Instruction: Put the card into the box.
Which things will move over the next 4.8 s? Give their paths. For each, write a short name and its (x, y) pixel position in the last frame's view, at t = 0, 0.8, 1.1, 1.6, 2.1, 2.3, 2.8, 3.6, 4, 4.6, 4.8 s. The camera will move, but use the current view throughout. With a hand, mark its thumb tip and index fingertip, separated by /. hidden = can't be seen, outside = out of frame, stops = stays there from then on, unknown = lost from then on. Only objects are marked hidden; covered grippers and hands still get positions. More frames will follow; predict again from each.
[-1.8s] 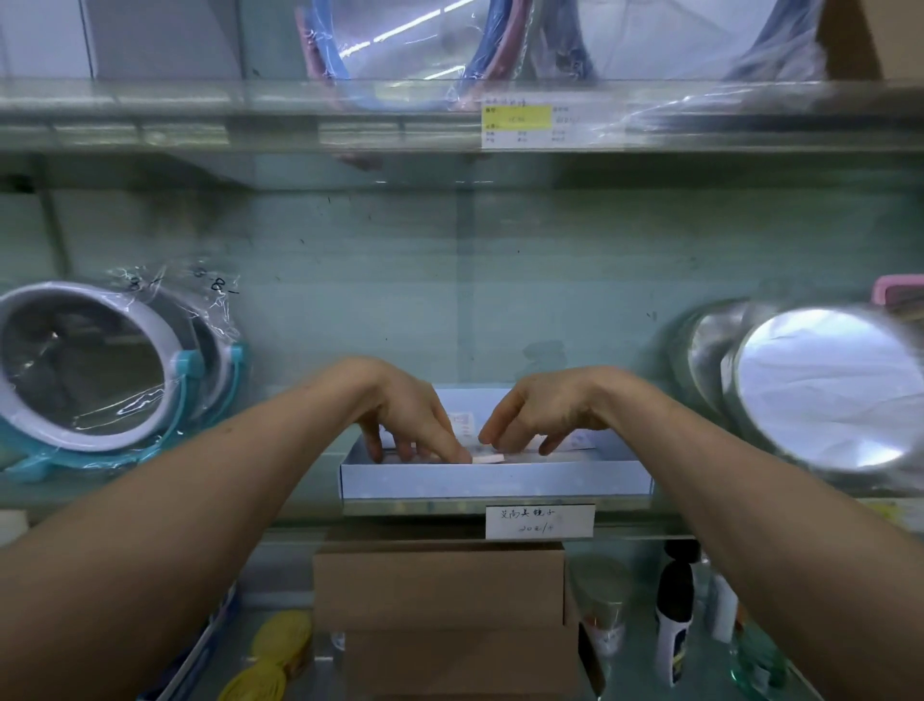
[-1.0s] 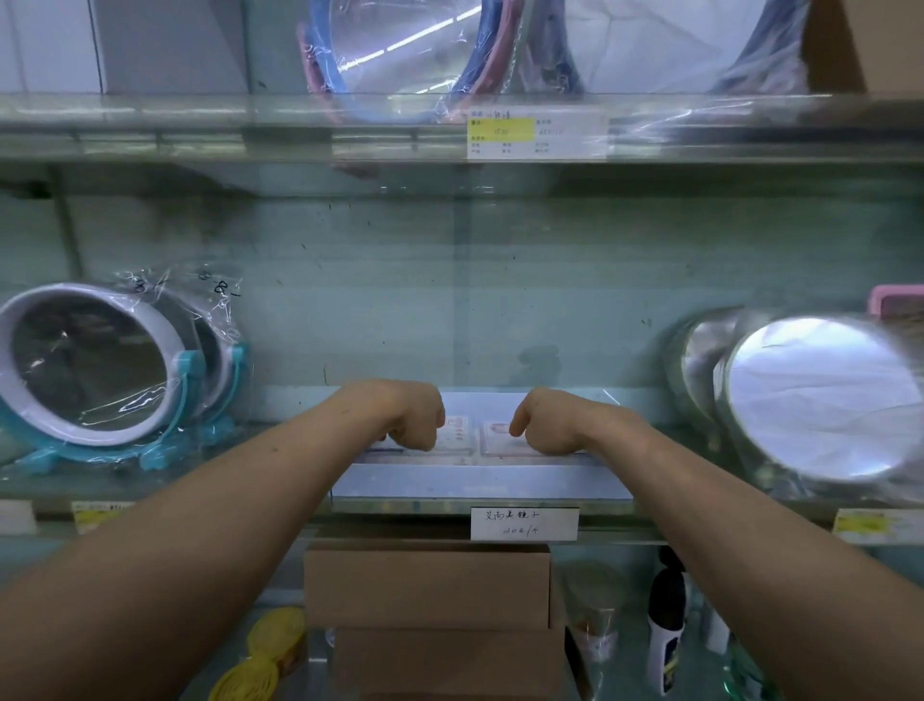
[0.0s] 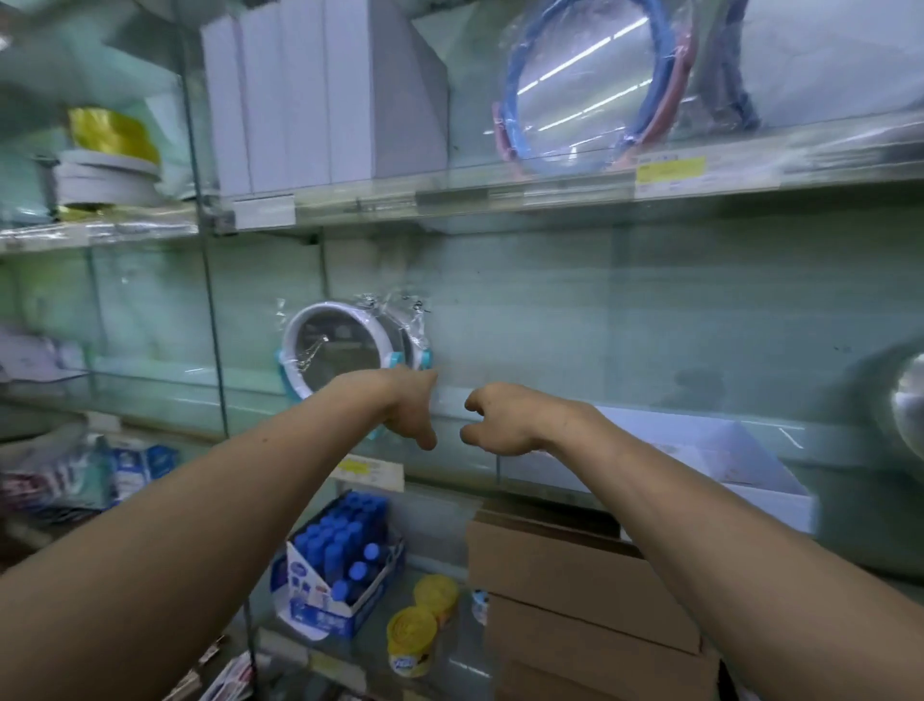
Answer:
left hand: (434, 441)/(430, 372) (140, 440)/(164, 375) (92, 435)/(115, 375) (92, 417)/(112, 366) (108, 391)/(123, 354) (101, 388)/(112, 350) (58, 379)/(74, 347) (33, 374)/(46, 352) (38, 365)/(49, 352) (37, 378)/(62, 368) (36, 385)/(69, 371)
right hand: (463, 425)/(469, 406) (152, 423)/(183, 408) (104, 416)/(133, 400) (103, 395)/(121, 393) (119, 377)/(131, 376) (115, 375)/(125, 373) (77, 368)/(91, 366) (51, 348)/(65, 343) (58, 346)/(69, 338) stops

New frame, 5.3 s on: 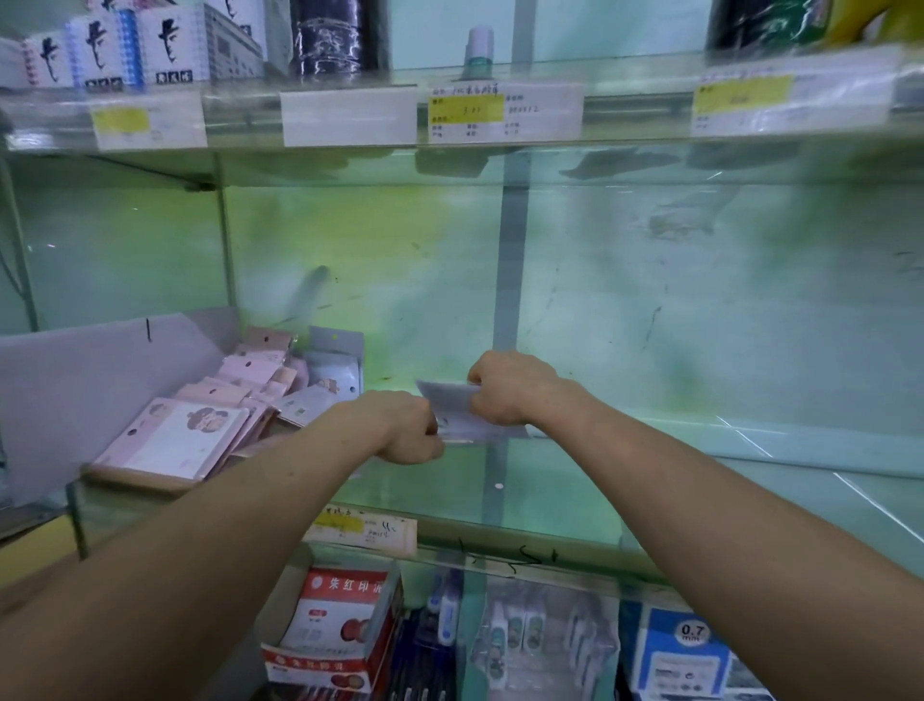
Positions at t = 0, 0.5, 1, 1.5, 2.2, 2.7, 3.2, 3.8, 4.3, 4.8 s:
pale blue bear card pack: (462, 409) (516, 411) (760, 451) outside hidden hidden hidden hidden hidden hidden
pink cartoon card pack: (452, 441) (480, 420) (675, 443) outside hidden hidden hidden hidden hidden outside
left hand: (433, 440)/(417, 446) (441, 398)/(442, 418) (603, 407)/(621, 430) outside unknown
right hand: (496, 396)/(491, 402) (566, 399)/(553, 405) (863, 451)/(811, 433) unknown

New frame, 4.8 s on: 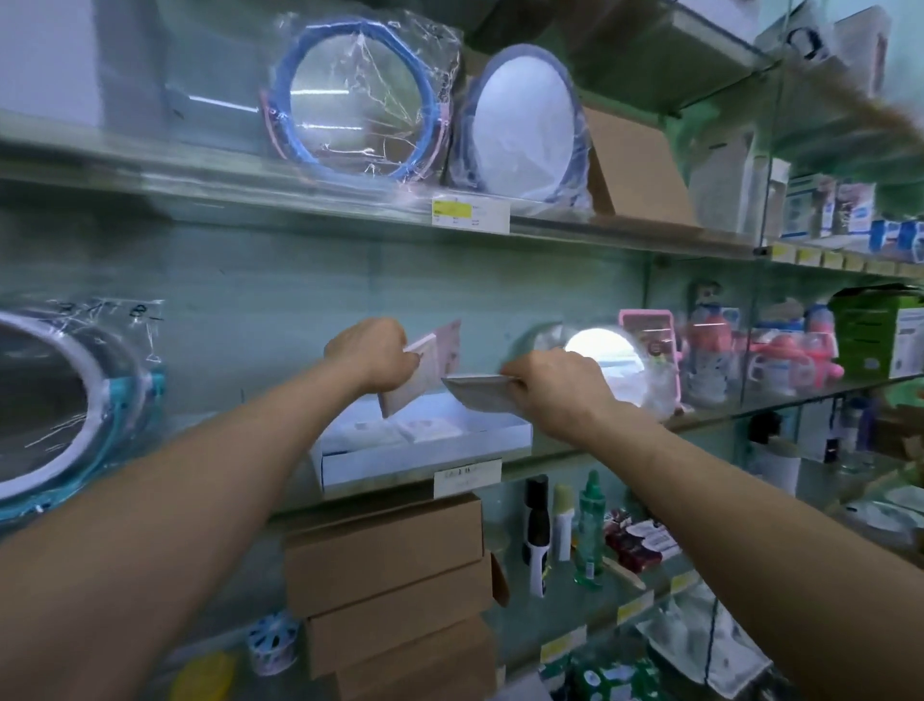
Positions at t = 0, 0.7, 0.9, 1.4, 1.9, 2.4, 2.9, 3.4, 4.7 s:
pale blue bear card pack: (484, 392) (424, 364) (395, 372) (401, 378) (400, 387) (437, 388) (419, 347) (396, 372) hidden
pink cartoon card pack: (423, 367) (382, 399) (383, 402) (386, 412) (388, 415) (405, 381) (378, 402) (372, 410) (376, 393)
left hand: (409, 353)/(387, 369) (366, 378)/(369, 388) (368, 360)/(377, 397) (369, 389)/(374, 390) (374, 395)/(375, 393) (385, 356)/(390, 377) (365, 388)/(365, 391) (372, 399)/(367, 393) (338, 404)/(345, 380)
right hand: (524, 377)/(513, 385) (450, 354)/(436, 351) (420, 366)/(407, 364) (441, 405)/(428, 372) (441, 399)/(436, 356) (434, 389)/(433, 395) (426, 348)/(419, 333) (424, 352)/(413, 322) (419, 388)/(397, 387)

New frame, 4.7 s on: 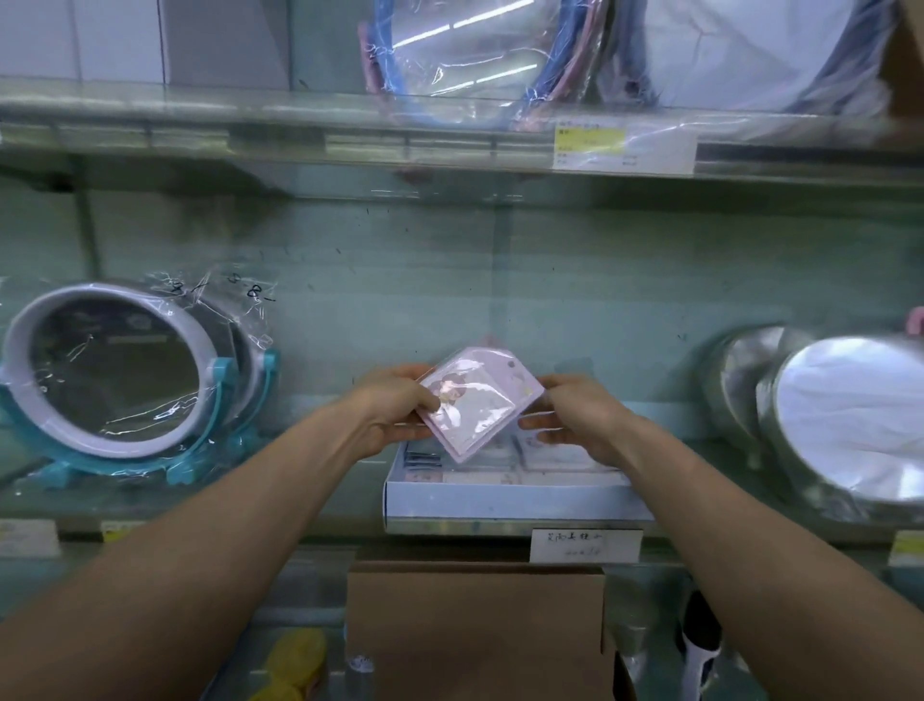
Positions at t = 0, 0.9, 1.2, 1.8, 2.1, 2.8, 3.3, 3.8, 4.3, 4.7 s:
pink cartoon card pack: (479, 402) (555, 425) (537, 449) (534, 450) (534, 450) (534, 450) (534, 450) hidden hidden hidden
left hand: (434, 410)/(448, 380) (488, 401)/(495, 401) (478, 421)/(486, 422) (473, 435)/(478, 442) (470, 442)/(474, 442) (290, 457)/(280, 439) outside outside outside outside
right hand: (537, 401)/(510, 396) (592, 415)/(579, 430) (559, 453)/(560, 454) (560, 441)/(546, 443) (568, 452)/(556, 456) (369, 451)/(354, 452) outside/(14, 556) outside outside outside

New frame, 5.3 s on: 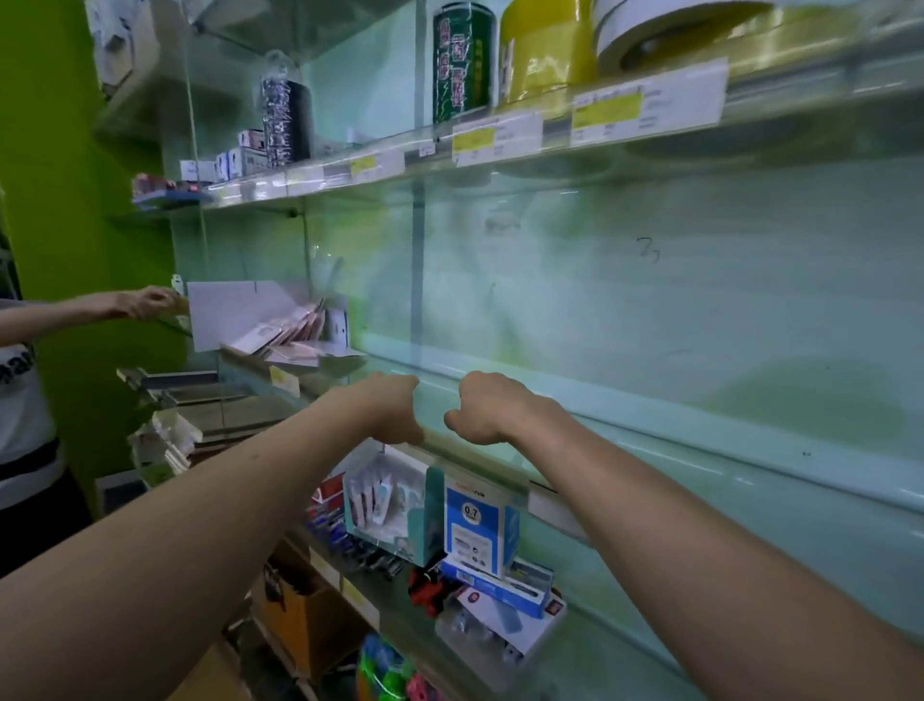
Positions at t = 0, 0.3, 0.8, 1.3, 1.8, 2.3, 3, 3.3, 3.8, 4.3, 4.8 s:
pink card pack with hang tab: hidden hidden hidden (331, 346) (323, 345) (327, 310) (336, 306) (341, 312) (364, 320) (389, 331) (457, 379)
pink card pack with cartoon girl: (293, 356) (293, 356) (293, 356) (293, 356) (293, 356) (293, 356) (304, 361) (310, 363) (330, 308) (333, 303) (365, 333)
left hand: (420, 432)/(415, 380) (382, 402)/(385, 356) (322, 371)/(334, 337) (313, 355)/(323, 329) (310, 354)/(327, 326) (322, 316)/(310, 321) (332, 363)/(347, 334) (323, 347)/(323, 351) (341, 310)/(332, 320) (363, 305)/(345, 320) (413, 333)/(388, 352)
right hand: (463, 412)/(475, 420) (406, 386)/(415, 388) (338, 363)/(346, 368) (339, 352)/(346, 352) (339, 359)/(341, 353) (341, 297)/(356, 284) (345, 319)/(349, 322) (347, 324)/(355, 327) (373, 331)/(380, 329) (408, 343)/(413, 340) (486, 403)/(498, 394)

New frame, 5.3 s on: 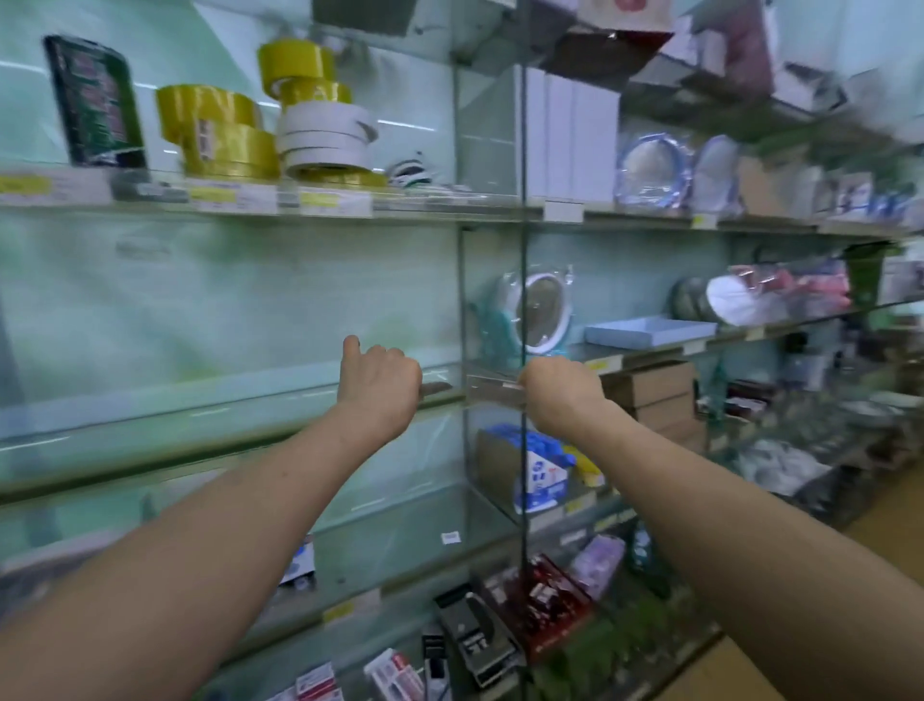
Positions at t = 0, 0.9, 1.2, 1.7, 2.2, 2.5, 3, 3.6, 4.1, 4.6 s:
pink card pack with hang tab: (497, 389) (690, 380) (706, 367) (739, 350) (757, 331) (736, 318) (691, 292) (646, 302) (654, 302) (645, 314)
pink card pack with cartoon girl: (436, 384) (647, 372) (670, 356) (710, 343) (735, 312) (716, 292) (661, 298) (626, 311) (621, 315) (628, 321)
left hand: (407, 375)/(399, 395) (622, 356)/(619, 365) (644, 347)/(643, 353) (682, 335)/(683, 341) (729, 306)/(707, 321) (699, 290)/(690, 303) (650, 291)/(649, 291) (615, 306)/(620, 305) (613, 305)/(609, 307) (620, 309)/(623, 309)
right hand: (542, 394)/(528, 380) (734, 385)/(717, 381) (746, 368)/(732, 367) (775, 351)/(759, 352) (790, 327)/(769, 328) (763, 316)/(745, 318) (702, 296)/(697, 291) (654, 308)/(646, 301) (660, 302)/(656, 300) (645, 307)/(642, 308)

